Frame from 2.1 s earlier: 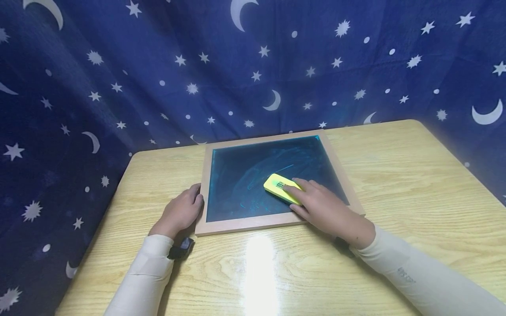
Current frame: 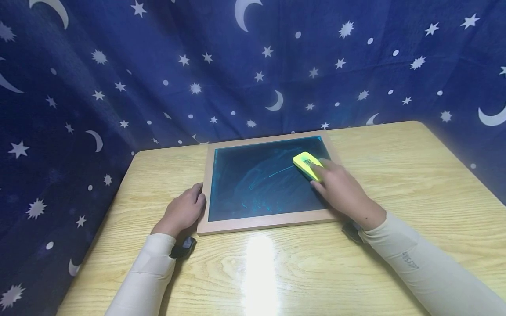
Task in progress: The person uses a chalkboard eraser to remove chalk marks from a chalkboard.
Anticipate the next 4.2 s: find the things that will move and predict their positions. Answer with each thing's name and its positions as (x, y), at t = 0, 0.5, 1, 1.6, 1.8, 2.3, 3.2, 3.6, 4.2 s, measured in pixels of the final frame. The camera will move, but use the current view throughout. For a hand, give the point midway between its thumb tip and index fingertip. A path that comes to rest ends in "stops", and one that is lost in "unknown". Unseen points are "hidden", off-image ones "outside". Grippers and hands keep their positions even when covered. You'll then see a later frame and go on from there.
yellow chalkboard eraser: (310, 167) (300, 172) (288, 185) (292, 179) (297, 174) (309, 169) (296, 173) (287, 182) (279, 193)
right hand: (314, 175) (306, 181) (295, 194) (298, 187) (303, 182) (313, 178) (302, 181) (294, 190) (288, 202)

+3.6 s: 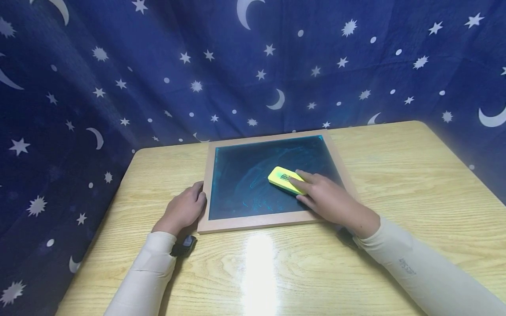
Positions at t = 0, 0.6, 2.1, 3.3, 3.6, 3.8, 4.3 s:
yellow chalkboard eraser: (288, 182) (280, 192) (320, 165) (286, 177) (274, 187) (269, 192) (272, 188)
right hand: (295, 190) (289, 202) (325, 173) (291, 186) (280, 196) (276, 201) (278, 197)

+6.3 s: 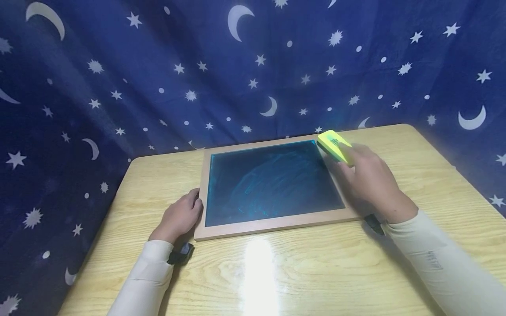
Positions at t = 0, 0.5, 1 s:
yellow chalkboard eraser: (336, 147) (356, 152) (357, 163)
right hand: (343, 153) (362, 158) (361, 169)

